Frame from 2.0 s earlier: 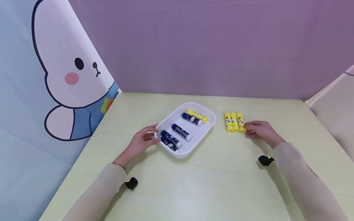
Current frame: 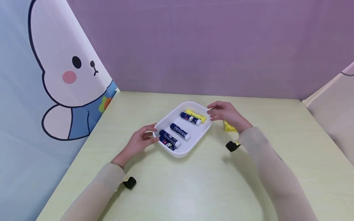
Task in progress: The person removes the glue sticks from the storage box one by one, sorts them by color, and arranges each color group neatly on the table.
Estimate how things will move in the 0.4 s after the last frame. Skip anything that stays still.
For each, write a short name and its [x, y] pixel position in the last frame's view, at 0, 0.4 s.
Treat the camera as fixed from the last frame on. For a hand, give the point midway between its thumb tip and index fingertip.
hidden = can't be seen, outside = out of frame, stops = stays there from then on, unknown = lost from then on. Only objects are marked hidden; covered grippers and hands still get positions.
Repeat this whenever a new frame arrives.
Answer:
right hand: [207, 110] [199, 109]

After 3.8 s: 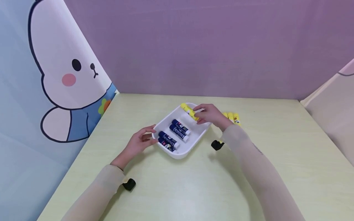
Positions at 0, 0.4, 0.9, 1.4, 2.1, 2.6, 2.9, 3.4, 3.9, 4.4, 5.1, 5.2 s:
yellow glue stick: [190, 112] [195, 110] [203, 105] [212, 103] [224, 104] [236, 106] [242, 109] [247, 116] [247, 121] [245, 124] stops
right hand: [192, 113] [199, 112] [207, 108] [216, 106] [227, 108] [238, 109] [244, 112] [250, 118] [250, 123] [247, 124] [247, 127] [246, 128]

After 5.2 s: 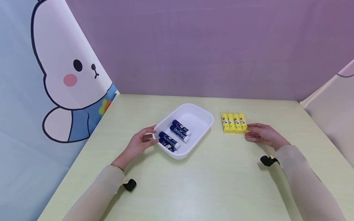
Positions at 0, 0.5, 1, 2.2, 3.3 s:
right hand: [246, 127] [248, 127] [245, 123] [224, 114] [198, 109]

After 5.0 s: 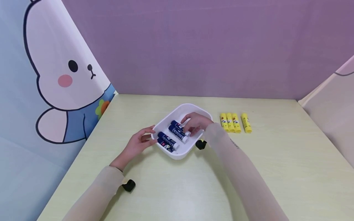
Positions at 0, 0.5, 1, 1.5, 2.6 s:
dark blue glue stick: [180, 128] [181, 126] [182, 123] [185, 120] [203, 110]
right hand: [182, 128] [182, 126] [184, 123] [188, 120] [203, 112]

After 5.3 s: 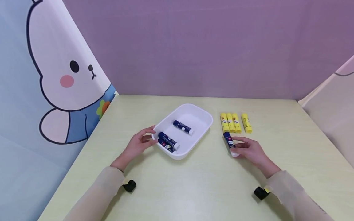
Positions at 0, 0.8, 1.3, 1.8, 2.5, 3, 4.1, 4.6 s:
right hand: [230, 144] [228, 144] [227, 144] [229, 143] [227, 132] [219, 126] [196, 116] [188, 112]

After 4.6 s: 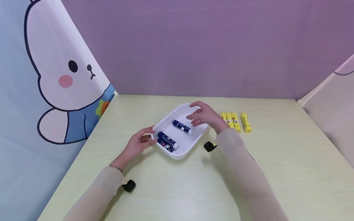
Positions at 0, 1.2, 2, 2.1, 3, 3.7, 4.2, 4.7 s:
dark blue glue stick: [182, 127] [183, 127] [183, 127] [183, 127] [181, 119] [186, 112] [196, 112] [204, 115]
right hand: [187, 112] [180, 122] [181, 125] [181, 125] [181, 117] [187, 109] [198, 110] [206, 113]

